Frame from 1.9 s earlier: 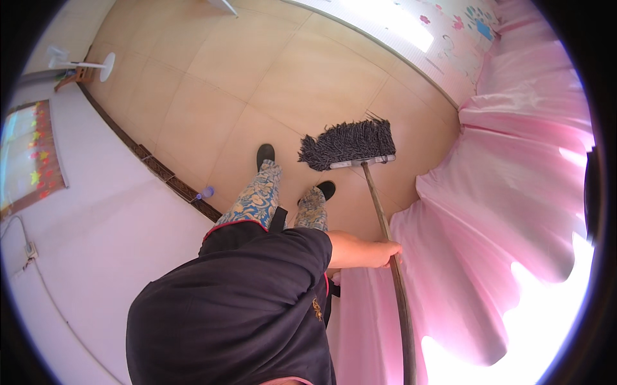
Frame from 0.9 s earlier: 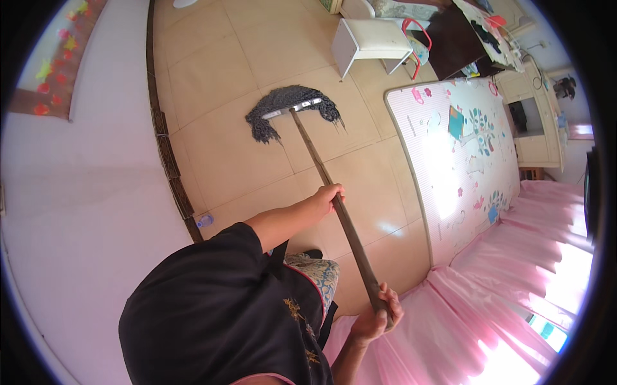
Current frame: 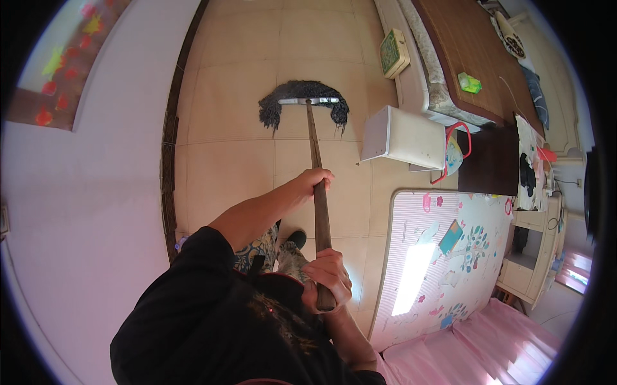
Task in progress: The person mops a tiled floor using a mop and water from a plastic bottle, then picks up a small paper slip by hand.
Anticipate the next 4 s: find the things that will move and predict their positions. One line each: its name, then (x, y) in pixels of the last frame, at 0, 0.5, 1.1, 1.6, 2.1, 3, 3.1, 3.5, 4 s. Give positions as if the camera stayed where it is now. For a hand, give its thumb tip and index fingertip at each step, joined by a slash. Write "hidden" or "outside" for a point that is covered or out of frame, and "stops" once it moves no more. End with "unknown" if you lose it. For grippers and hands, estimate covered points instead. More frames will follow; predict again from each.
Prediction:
gray string mop with wooden handle: (315, 154) (328, 60) (342, 1) outside outside outside outside outside outside
left hand: (332, 176)/(327, 177) (346, 99)/(343, 100) (356, 34)/(353, 35) outside outside outside outside outside outside
right hand: (309, 276)/(310, 272) (336, 129)/(341, 111) (361, 9)/(364, 5) outside outside outside outside outside outside

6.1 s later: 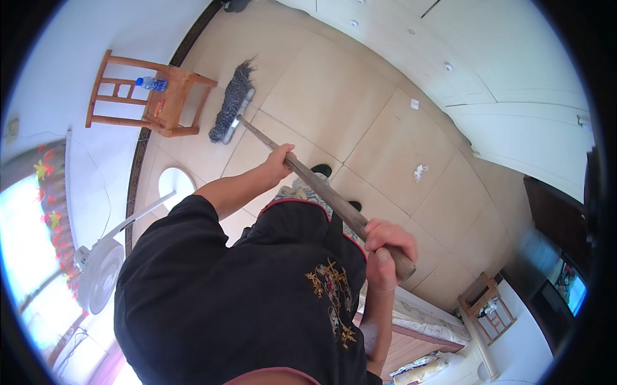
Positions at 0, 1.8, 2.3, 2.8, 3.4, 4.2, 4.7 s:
gray string mop with wooden handle: (294, 164) (502, 212) (476, 172) (513, 251) (510, 265) (510, 248) (490, 233)
left hand: (294, 146)/(290, 152) (480, 231)/(477, 233) (410, 121)/(408, 125) (469, 222)/(467, 221) (486, 269)/(485, 266) (487, 195)/(486, 193) (474, 207)/(473, 204)
right hand: (394, 255)/(400, 246) outside/(510, 381) (515, 233)/(520, 222) (522, 332)/(522, 322) outside (500, 333)/(496, 331) (493, 322)/(491, 319)

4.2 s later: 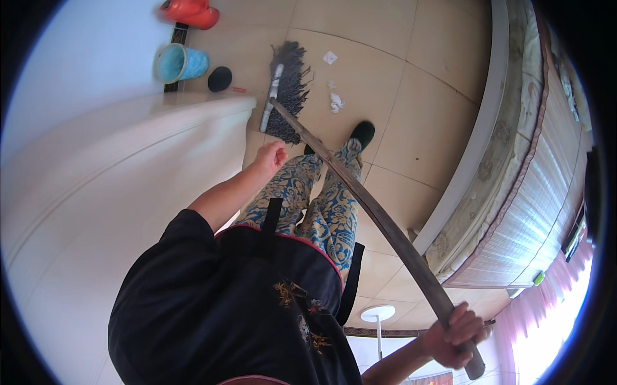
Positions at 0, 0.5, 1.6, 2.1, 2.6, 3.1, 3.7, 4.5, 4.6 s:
gray string mop with wooden handle: (328, 159) (334, 115) (324, 130) (348, 113) (301, 205) (323, 325) stops
small white printed paper slip with blue corner: (330, 58) (330, 58) (347, 55) (384, 30) (333, 158) (304, 230) (351, 257) (326, 250) (326, 250)
left hand: (284, 144)/(282, 147) (319, 78)/(315, 78) (339, 57)/(342, 60) (367, 38)/(372, 35) (315, 170)/(324, 160) (291, 219)/(301, 203) (324, 245)/(346, 196) (302, 242)/(306, 227) (300, 244)/(305, 232)
right hand: (468, 355)/(476, 337) (539, 166)/(529, 174) (524, 156)/(515, 170) (453, 233)/(455, 199) (365, 236)/(341, 216) (302, 249)/(317, 204) (370, 237)/(374, 223) stops

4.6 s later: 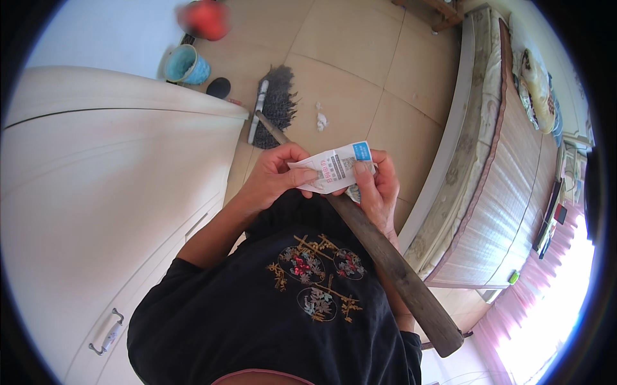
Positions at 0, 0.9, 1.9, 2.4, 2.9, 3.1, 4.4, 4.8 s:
small white printed paper slip with blue corner: (334, 167) (313, 171) (302, 174) stops
left hand: (312, 173)/(314, 168) (291, 154)/(293, 152) (285, 151)/(296, 147) (294, 156)/(299, 146) stops
right hand: (361, 165)/(359, 158) (324, 200)/(324, 165) (320, 194)/(312, 188) (318, 195)/(307, 202) (316, 196)/(305, 203) (315, 197)/(306, 205) (312, 205)/(303, 208) (314, 202)/(304, 210)

